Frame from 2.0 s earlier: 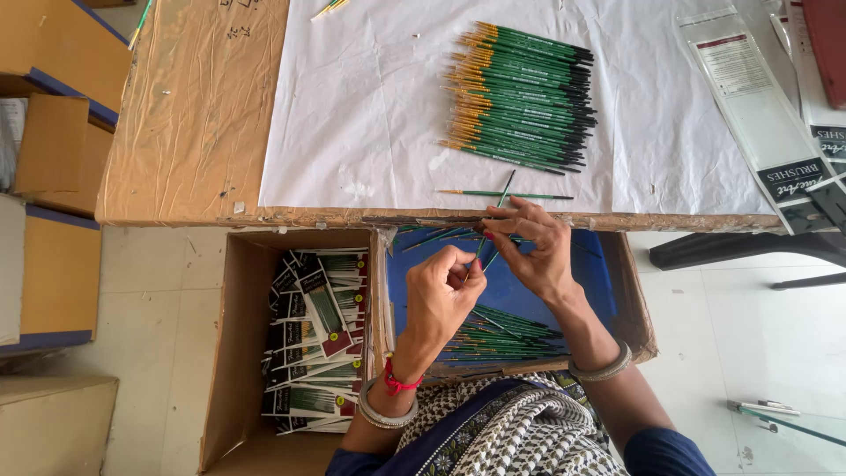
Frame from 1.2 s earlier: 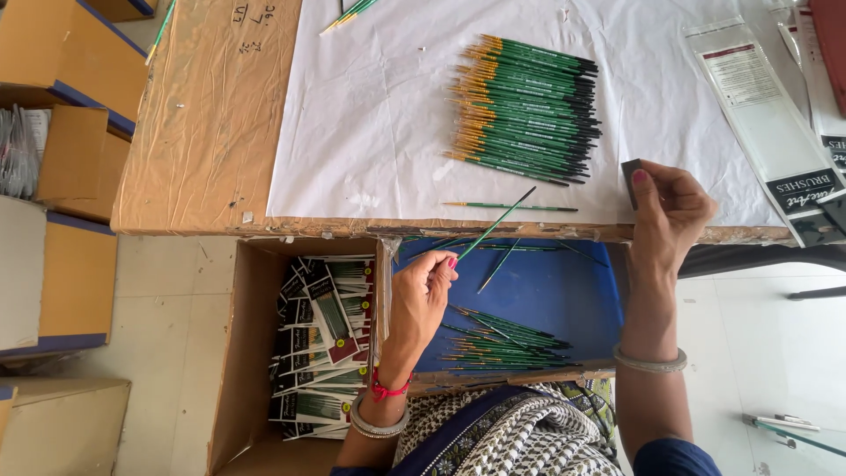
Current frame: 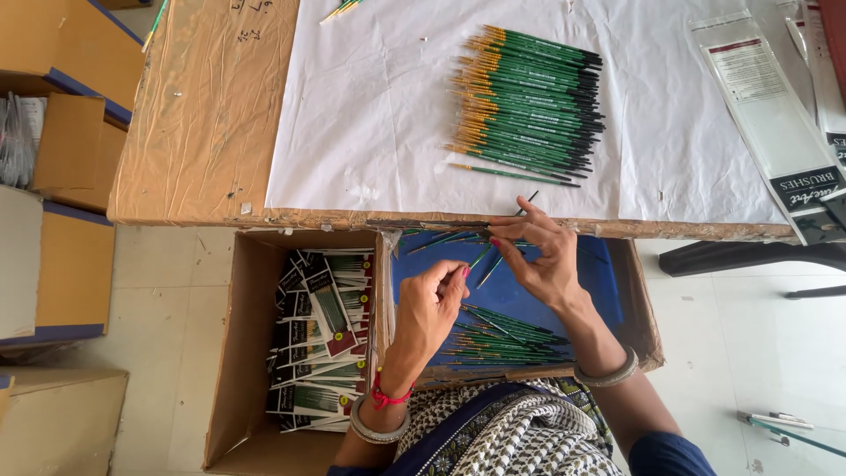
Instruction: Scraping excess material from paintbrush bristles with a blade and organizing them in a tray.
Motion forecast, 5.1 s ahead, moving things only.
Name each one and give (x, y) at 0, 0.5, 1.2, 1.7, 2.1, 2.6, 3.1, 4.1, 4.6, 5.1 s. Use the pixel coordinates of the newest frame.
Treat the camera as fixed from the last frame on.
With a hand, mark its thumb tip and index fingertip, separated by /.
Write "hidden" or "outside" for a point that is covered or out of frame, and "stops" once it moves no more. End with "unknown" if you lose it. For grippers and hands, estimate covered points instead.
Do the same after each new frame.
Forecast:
small dark blade: (486, 234) (491, 229) (492, 228) (495, 234) (575, 203) (652, 172) (652, 176) (477, 240) stops
green paintbrush: (498, 234) (497, 238) (495, 239) (495, 242) (493, 242) (468, 330) (468, 330) hidden hidden hidden
green paintbrush: (516, 176) (516, 176) (516, 176) (516, 176) (516, 176) (539, 178) (544, 186) (480, 200) (470, 205) (464, 204)
left hand: (466, 272)/(466, 269) (469, 275)/(470, 271) (470, 276)/(470, 272) (471, 276)/(470, 274) (454, 274)/(456, 268) (467, 189)/(472, 176) (474, 219)/(467, 219) (475, 266)/(475, 269) stops
right hand: (497, 238)/(496, 233) (498, 233)/(496, 226) (498, 235)/(496, 228) (496, 235)/(494, 229) (584, 199)/(586, 197) (661, 164)/(664, 152) (658, 172)/(659, 164) (485, 245)/(483, 239) (485, 245)/(481, 234) (485, 240)/(483, 230)

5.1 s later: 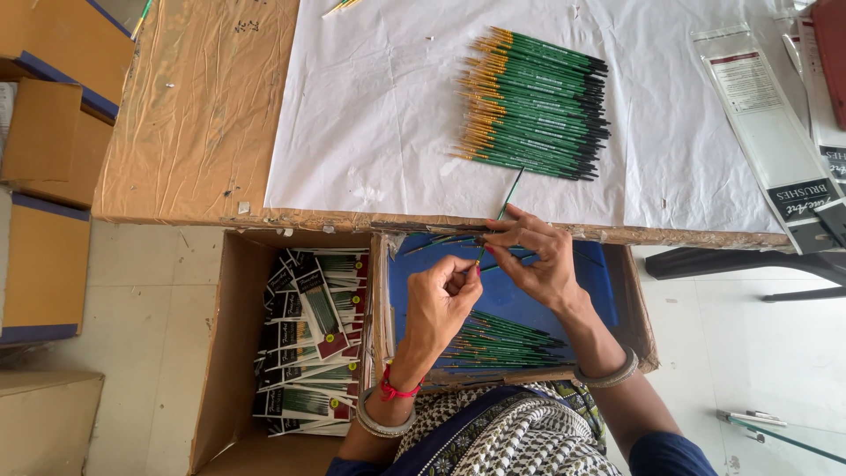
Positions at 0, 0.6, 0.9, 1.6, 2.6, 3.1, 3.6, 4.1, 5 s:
small dark blade: (481, 241) (528, 217) (599, 216) (592, 212) (676, 190) (674, 191) (631, 202) (483, 246) (482, 248)
green paintbrush: hidden hidden hidden hidden (537, 170) (534, 184) (503, 218) (497, 221) (497, 225)
left hand: (479, 271)/(476, 273) (468, 267)/(472, 265) (460, 262)/(467, 260) (458, 259)/(467, 267) (475, 171)/(481, 156) (468, 170)/(468, 171) (483, 273)/(487, 274) stops
right hand: (491, 244)/(490, 234) (530, 225)/(531, 221) (609, 212)/(613, 212) (602, 209)/(604, 205) (685, 184)/(691, 178) (683, 186)/(688, 184) (639, 203)/(642, 202) (496, 250)/(490, 244) (494, 255)/(490, 246)

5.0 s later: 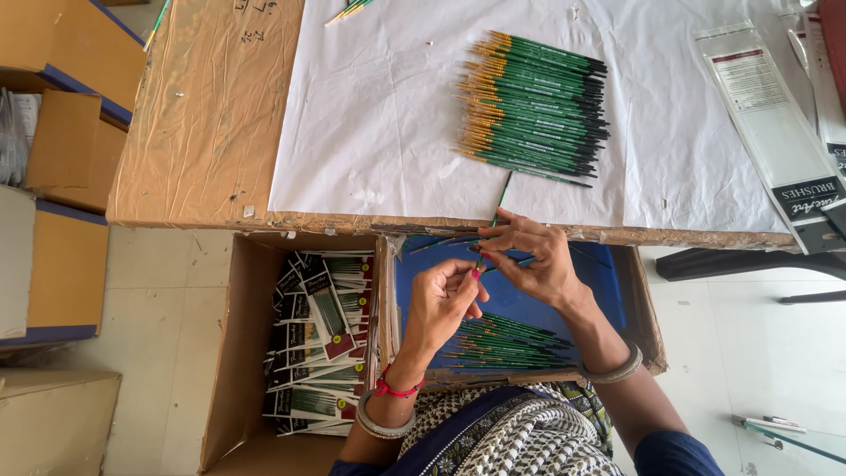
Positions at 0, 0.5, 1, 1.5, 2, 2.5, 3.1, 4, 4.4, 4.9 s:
small dark blade: (476, 247) (480, 244) (477, 244) (616, 184) (627, 181) (628, 182) (627, 181) (623, 182) (632, 181) (624, 182)
green paintbrush: (492, 225) (491, 223) (490, 222) (480, 225) (470, 222) (473, 224) hidden hidden hidden hidden
green paintbrush: (529, 172) (529, 172) (529, 172) (529, 172) (529, 172) (529, 172) (529, 172) (521, 194) (501, 216) (490, 223)
left hand: (476, 274)/(485, 274) (476, 273)/(484, 271) (476, 274)/(482, 269) (452, 274)/(464, 269) (438, 270)/(455, 271) (439, 270)/(456, 272) (479, 194)/(492, 183) (467, 173)/(474, 166) (455, 246)/(458, 233) (450, 261)/(448, 248)
right hand: (488, 254)/(483, 246) (490, 246)/(485, 240) (486, 254)/(480, 245) (624, 182)/(627, 182) (636, 175)/(637, 171) (635, 176)/(636, 172) (635, 176)/(636, 173) (631, 179)/(632, 174) (640, 177)/(638, 173) (632, 177)/(635, 174)

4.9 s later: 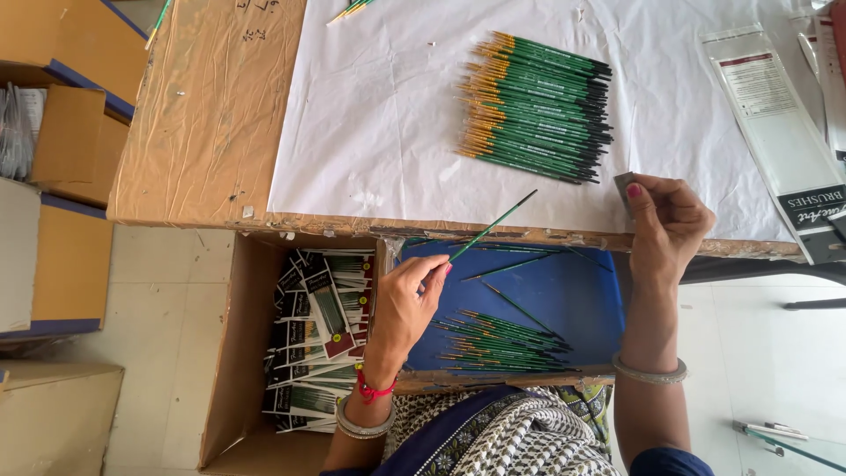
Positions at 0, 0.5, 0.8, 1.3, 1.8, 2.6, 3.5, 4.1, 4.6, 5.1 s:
green paintbrush: (489, 229) (485, 228) (470, 210) (422, 23) hidden hidden hidden hidden hidden hidden
green paintbrush: hidden hidden hidden hidden (522, 166) (523, 227) (489, 234) stops
left hand: (448, 267)/(446, 254) (447, 267)/(445, 256) (434, 253)/(431, 242) (400, 27)/(394, 15) (460, 169)/(470, 156) (469, 250)/(466, 243) (451, 273)/(445, 261) (446, 274)/(436, 263) stops

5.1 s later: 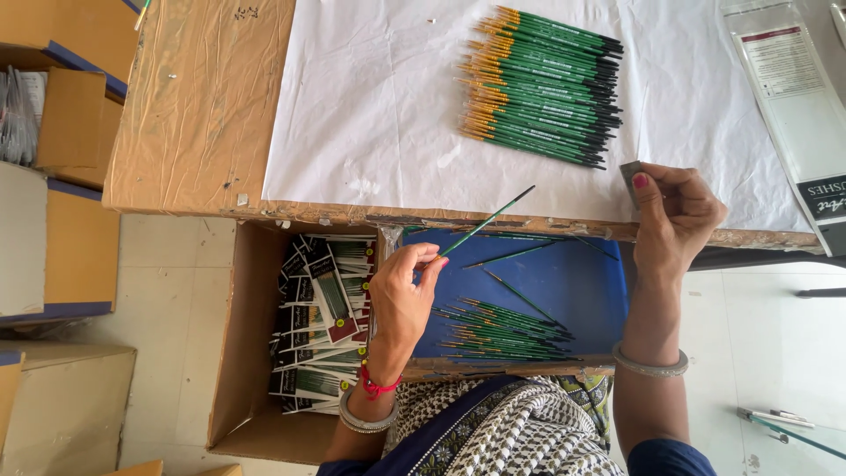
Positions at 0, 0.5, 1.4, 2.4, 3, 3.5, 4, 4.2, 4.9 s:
small dark blade: (631, 177) (628, 173) (631, 175) (631, 176) (631, 179) (507, 236) (488, 233) stops
green paintbrush: (484, 223) (520, 224) (515, 228) outside stops
green paintbrush: hidden hidden hidden (546, 163) (494, 230) stops
left hand: (443, 259)/(432, 249) (466, 258)/(463, 247) (461, 258)/(457, 247) (478, 160)/(486, 151) (447, 262)/(442, 254) (472, 272)/(464, 270) (479, 275)/(467, 278) stops
right hand: (639, 173)/(645, 170) (636, 173)/(641, 169) (642, 171)/(645, 169) (642, 174)/(645, 170) (639, 176)/(644, 174) (515, 236)/(514, 227) (493, 241)/(493, 232) (497, 232)/(498, 221) (496, 232)/(497, 221)

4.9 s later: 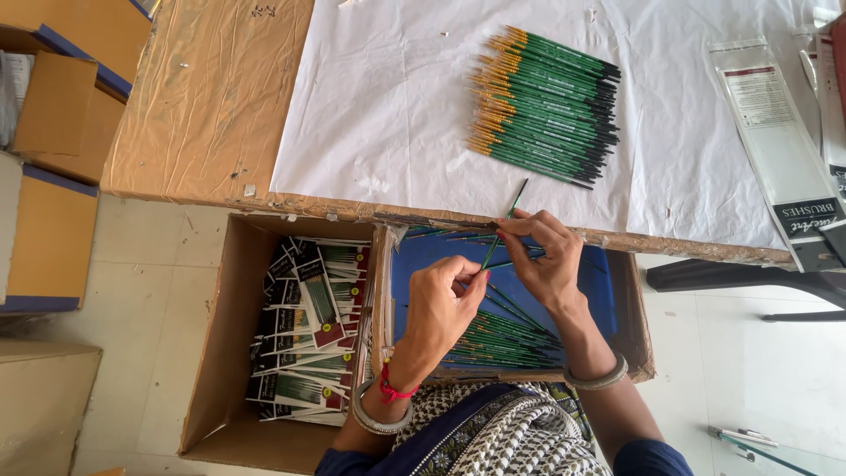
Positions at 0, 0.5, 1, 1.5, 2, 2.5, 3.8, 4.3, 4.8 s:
small dark blade: (497, 227) (489, 236) (496, 220) (498, 228) (480, 227) (610, 164) (609, 164) (629, 177) (739, 139)
green paintbrush: (501, 227) (503, 228) (501, 226) (502, 227) (470, 288) (506, 241) (504, 300) stops
green paintbrush: hidden hidden hidden hidden hidden hidden (542, 160) (536, 171) (540, 187)
left hand: (487, 273)/(477, 276) (488, 273)/(479, 278) (487, 271)/(479, 274) (488, 272)/(477, 274) (501, 282)/(491, 279) (474, 279)/(476, 272) (484, 156)/(488, 143) (469, 162)/(480, 150) (486, 162)/(497, 154)
right hand: (503, 231)/(504, 220) (495, 240)/(499, 232) (504, 229)/(505, 217) (507, 229)/(507, 219) (493, 222)/(496, 217) (621, 156)/(624, 154) (616, 162)/(619, 157) (641, 171)/(641, 165) (735, 145)/(741, 140)

